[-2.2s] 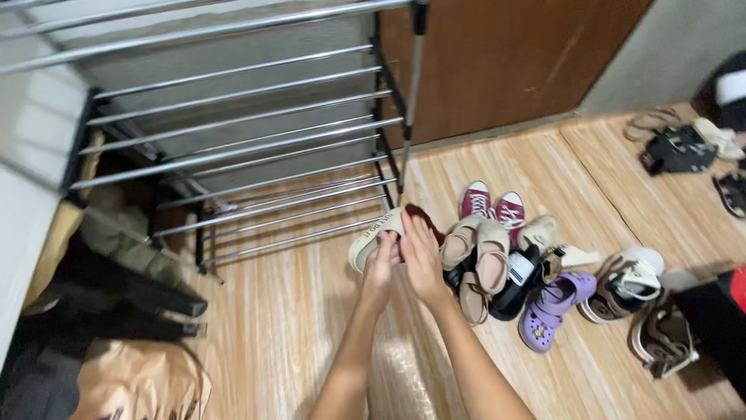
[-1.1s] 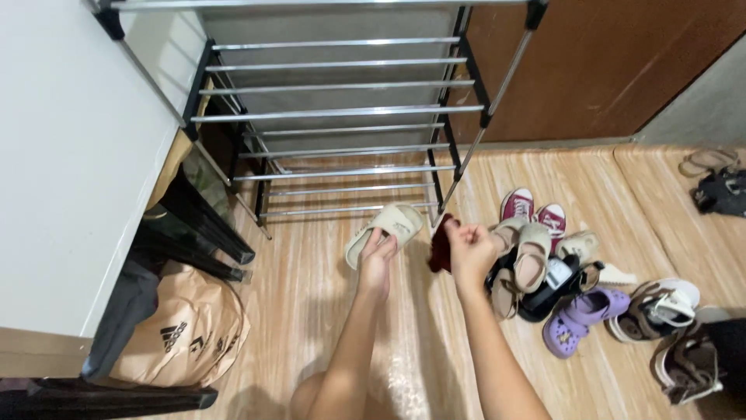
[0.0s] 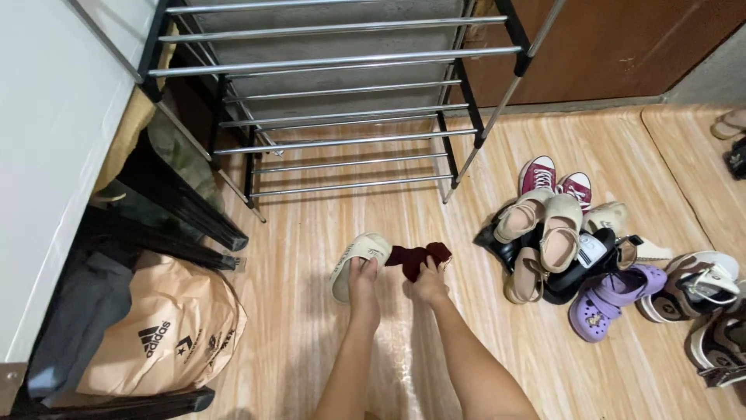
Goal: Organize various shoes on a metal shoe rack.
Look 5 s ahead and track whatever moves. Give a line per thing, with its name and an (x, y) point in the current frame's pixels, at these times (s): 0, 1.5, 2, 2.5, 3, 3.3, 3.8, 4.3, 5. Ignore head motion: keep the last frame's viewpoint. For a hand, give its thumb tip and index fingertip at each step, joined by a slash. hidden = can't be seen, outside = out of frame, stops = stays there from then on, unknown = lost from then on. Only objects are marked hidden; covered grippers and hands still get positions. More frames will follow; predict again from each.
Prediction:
beige slide sandal: (360, 259) (350, 241) (339, 216) (348, 186) (334, 153) (328, 130) (338, 134) (350, 146) (339, 147)
dark maroon cloth: (417, 258) (391, 259) (390, 251) (394, 204) (384, 157) (398, 190) (401, 175) (376, 128) (387, 188)
left hand: (373, 259)/(363, 245) (363, 230)/(383, 226) (351, 198)/(384, 181) (366, 177)/(392, 166) (357, 154)/(379, 133) (368, 134)/(398, 137) (373, 150)/(375, 135) (367, 144)/(373, 134) (356, 150)/(361, 140)
right hand: (406, 283)/(420, 262) (374, 212)/(370, 204) (377, 175)/(372, 169) (394, 142)/(383, 134) (382, 90)/(366, 85) (357, 73)/(348, 74) (423, 109)/(407, 111) (382, 128)/(380, 101) (391, 136)/(407, 136)

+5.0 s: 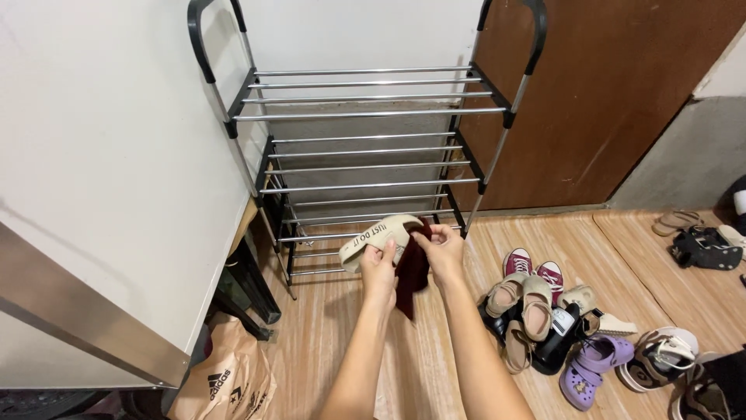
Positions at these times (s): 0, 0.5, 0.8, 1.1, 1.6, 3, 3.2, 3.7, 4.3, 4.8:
beige slide sandal: (379, 238) (384, 214) (391, 213) (398, 228) (414, 251) (412, 292) (412, 275) (417, 292) (375, 255) (383, 278)
dark maroon cloth: (411, 265) (416, 253) (424, 219) (428, 219) (370, 253) (402, 256) (414, 249) (405, 255) (369, 229) (377, 247)
left hand: (390, 240)/(393, 233) (389, 219)/(390, 211) (380, 221)/(381, 212) (390, 238)/(397, 230) (398, 244)/(406, 234) (413, 290)/(408, 292) (406, 293)/(417, 289) (410, 287)/(414, 289) (376, 278)/(378, 270) (387, 277)/(384, 269)
right hand: (414, 231)/(424, 231) (420, 217)/(425, 216) (430, 220)/(429, 212) (426, 223)/(420, 209) (431, 242)/(420, 240) (398, 263)/(401, 243) (421, 247)/(411, 235) (415, 251)/(407, 246) (378, 232)/(370, 222) (385, 247)/(377, 236)

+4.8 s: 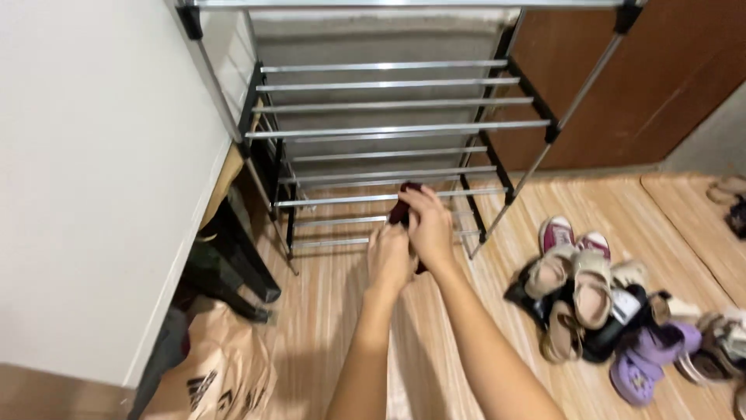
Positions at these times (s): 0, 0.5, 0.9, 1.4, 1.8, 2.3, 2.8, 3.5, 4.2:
beige slide sandal: (408, 249) (400, 238) (388, 222) (395, 206) (394, 183) (353, 206) (404, 188) (397, 217) (366, 214)
dark maroon cloth: (402, 208) (410, 228) (405, 224) (421, 201) (413, 187) (404, 191) (444, 176) (422, 232) (393, 225)
left hand: (412, 248)/(409, 237) (404, 256)/(412, 243) (386, 243)/(399, 232) (397, 236)/(408, 220) (406, 212)/(411, 200) (388, 200)/(381, 190) (390, 204)/(385, 195) (384, 225)/(389, 208) (361, 236)/(369, 227)
right hand: (413, 209)/(402, 193) (414, 217)/(405, 203) (399, 209)/(394, 199) (430, 188)/(434, 177) (416, 194)/(413, 176) (399, 198)/(391, 178) (452, 175)/(450, 165) (426, 207)/(421, 203) (402, 227)/(401, 209)

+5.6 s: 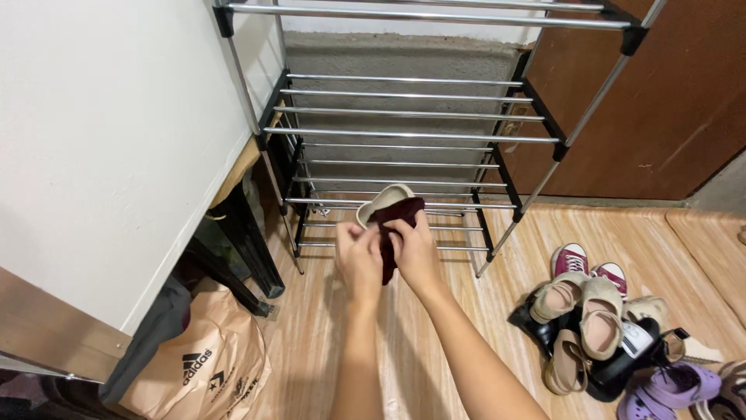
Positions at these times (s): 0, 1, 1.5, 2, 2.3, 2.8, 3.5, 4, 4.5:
beige slide sandal: (382, 203) (378, 229) (375, 233) (373, 234) (374, 239) (386, 232) (379, 239) (339, 248) (332, 235)
dark maroon cloth: (394, 224) (388, 263) (408, 273) (412, 246) (407, 237) (422, 229) (407, 252) (376, 328) (360, 313)
left hand: (376, 238)/(379, 234) (373, 233)/(347, 216) (380, 236)/(350, 207) (378, 234)/(349, 212) (387, 240)/(357, 212) (392, 235)/(360, 215) (378, 240)/(348, 221) (354, 245)/(322, 233) (341, 234)/(313, 215)
right hand: (391, 236)/(388, 225) (384, 237)/(384, 227) (420, 243)/(420, 237) (413, 241)/(415, 230) (398, 255)/(400, 244) (408, 257)/(414, 240) (424, 257)/(420, 252) (356, 273)/(358, 257) (338, 271)/(340, 250)

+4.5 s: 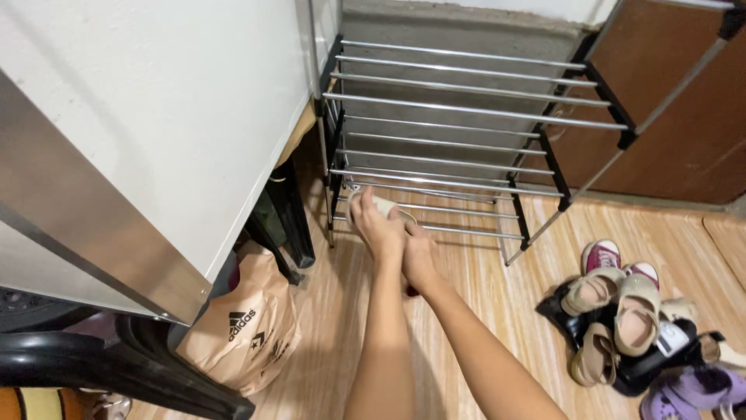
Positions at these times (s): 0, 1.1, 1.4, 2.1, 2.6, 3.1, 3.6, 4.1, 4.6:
beige slide sandal: (380, 210) (374, 210) (379, 196) (367, 179) (362, 179) (345, 198) stops
dark maroon cloth: (410, 287) (402, 245) (392, 214) (377, 227) (380, 237) (403, 213) (502, 239) (620, 285) (674, 376)
left hand: (395, 209)/(370, 188) (374, 200)/(364, 186) (365, 194)/(361, 185) (356, 196)/(348, 190) (359, 200)/(354, 195) (378, 205)/(369, 200) (458, 227)/(450, 221) (554, 256)/(553, 252) (675, 342)/(662, 333)
right hand: (391, 244)/(392, 224) (394, 240)/(393, 227) (387, 212)/(391, 203) (366, 200)/(375, 193) (365, 203)/(363, 187) (403, 196)/(401, 191) (516, 224)/(522, 227) (629, 272)/(640, 273) (723, 342)/(731, 350)

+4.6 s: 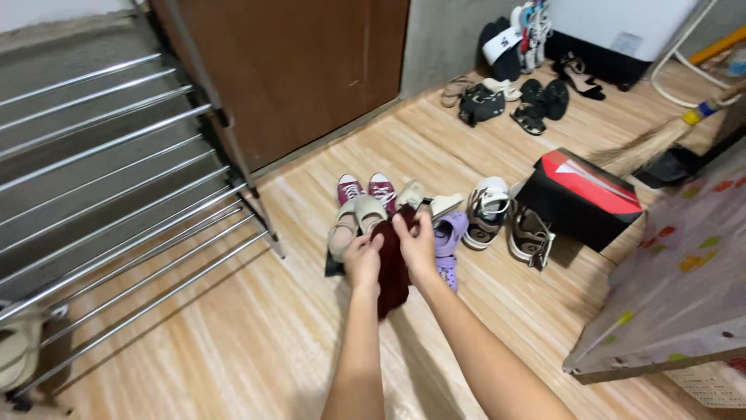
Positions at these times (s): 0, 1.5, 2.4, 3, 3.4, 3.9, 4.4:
dark maroon cloth: (392, 262) (416, 245) (411, 211) (281, 277) (237, 318) (179, 288) (137, 280)
beige slide sandal: (410, 196) (401, 199) (366, 179) (274, 232) (223, 270) (171, 290) (151, 306)
left hand: (380, 237)/(373, 234) (396, 208)/(390, 202) (363, 203)/(358, 197) (259, 268)/(270, 261) (214, 299)/(216, 288) (147, 301)/(162, 285) (131, 309)/(147, 302)
right hand: (395, 218)/(404, 218) (398, 211)/(403, 188) (371, 204)/(368, 200) (274, 260)/(264, 260) (216, 292)/(208, 285) (156, 264)/(174, 260) (145, 293)/(126, 289)

